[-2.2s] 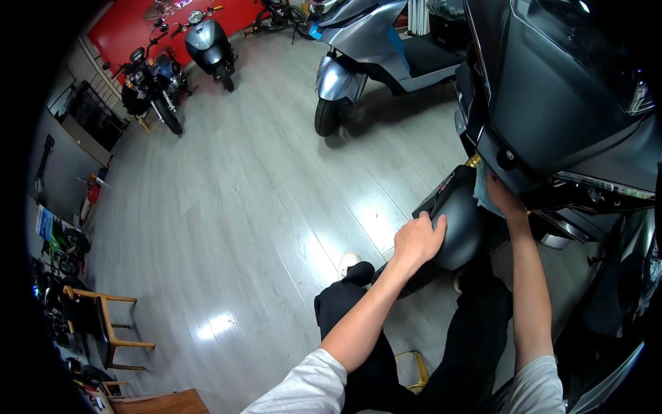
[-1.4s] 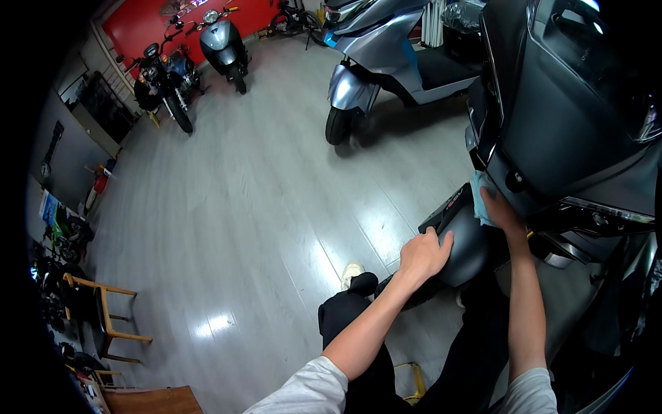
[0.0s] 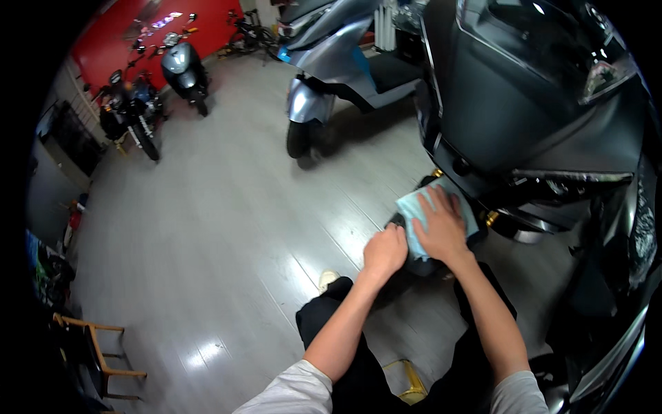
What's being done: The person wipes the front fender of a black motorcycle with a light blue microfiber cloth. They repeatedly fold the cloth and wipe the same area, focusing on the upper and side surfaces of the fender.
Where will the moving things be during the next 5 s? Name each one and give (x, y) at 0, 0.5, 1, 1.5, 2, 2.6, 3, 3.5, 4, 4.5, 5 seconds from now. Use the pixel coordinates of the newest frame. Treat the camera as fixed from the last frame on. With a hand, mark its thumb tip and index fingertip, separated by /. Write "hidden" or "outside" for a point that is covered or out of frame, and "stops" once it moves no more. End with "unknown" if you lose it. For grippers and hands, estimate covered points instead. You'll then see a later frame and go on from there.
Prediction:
light blue microfiber cloth: (434, 214) (451, 198) (434, 216) (443, 211) (450, 207) (455, 250) (440, 274) (454, 229) (414, 232) (456, 193) (444, 175)
left hand: (400, 229)/(393, 235) (401, 226)/(394, 232) (399, 224)/(391, 231) (399, 226)/(392, 232) (402, 224)/(394, 233) (389, 221)/(381, 227) (401, 223)/(393, 228) (392, 230)/(390, 238) (375, 238)/(392, 242) (403, 255)/(397, 252) (406, 254)/(393, 264)
right hand: (416, 220)/(424, 195) (452, 190)/(459, 180) (421, 210)/(431, 192) (457, 180)/(459, 177) (454, 187)/(455, 181) (458, 252)/(465, 245) (455, 264)/(446, 257) (438, 232)/(458, 208) (391, 257)/(394, 228) (457, 193)/(460, 187) (412, 194)/(414, 191)

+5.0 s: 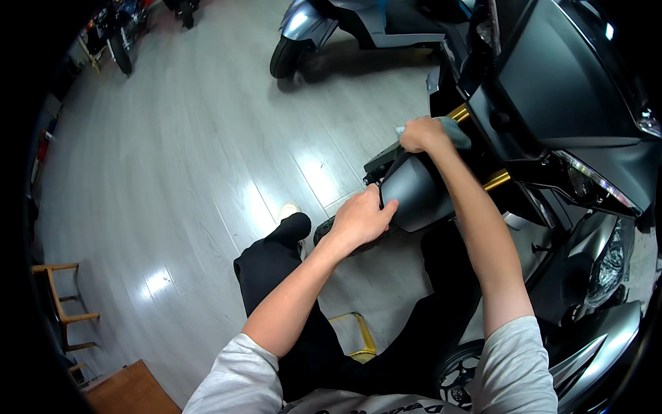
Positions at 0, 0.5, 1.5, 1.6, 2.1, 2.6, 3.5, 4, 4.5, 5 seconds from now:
light blue microfiber cloth: (449, 130) (373, 168) (462, 134) (472, 138) (467, 137) (461, 135) (444, 162) (438, 165) (441, 166) (435, 176)
left hand: (395, 201)/(377, 209) (401, 204)/(382, 208) (401, 201)/(395, 213) (401, 202)/(398, 208) (405, 202)/(402, 210) (397, 202)/(391, 209) outside outside outside (400, 390)/(404, 394)
right hand: (410, 139)/(411, 137) (381, 179)/(383, 173) (469, 137)/(463, 143) (471, 135)/(465, 142) (463, 131)/(469, 139) (455, 140)/(463, 134) (411, 167)/(431, 145) (405, 176)/(422, 150) (405, 176)/(424, 153) (410, 177)/(427, 155)

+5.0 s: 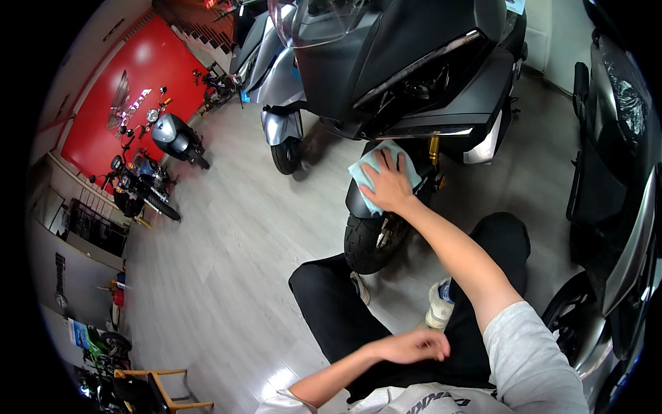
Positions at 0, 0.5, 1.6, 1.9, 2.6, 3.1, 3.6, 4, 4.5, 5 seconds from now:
light blue microfiber cloth: (381, 173) (396, 162) (397, 156) (382, 165) (378, 167) (378, 158) (382, 162) (379, 173) (380, 178) (378, 162)
left hand: (439, 353)/(445, 356) (350, 235)/(351, 227) (356, 212)/(362, 215) (355, 210)/(354, 211) (354, 192)/(359, 192) (366, 184)/(370, 180) stops
right hand: (363, 186)/(366, 164) (381, 153)/(389, 130) (384, 138)/(392, 127) (359, 169)/(364, 152) (371, 154)/(369, 150) (369, 145)/(372, 145) (371, 163)/(378, 163) (371, 176)/(377, 174) (373, 194)/(379, 185) (368, 174)/(377, 167)

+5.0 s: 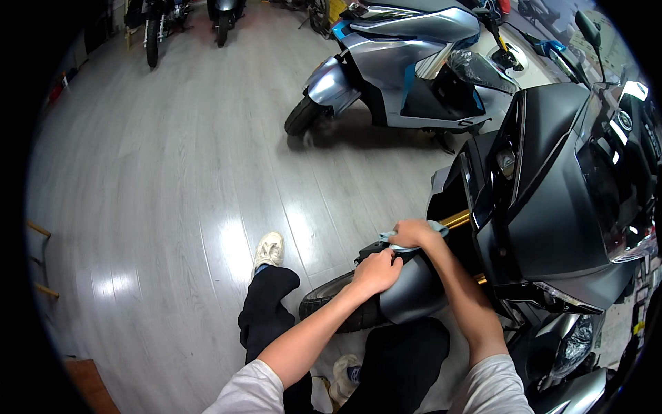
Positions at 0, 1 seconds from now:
light blue microfiber cloth: (408, 237) (462, 259)
right hand: (391, 241)/(400, 237) (466, 248)/(466, 242)

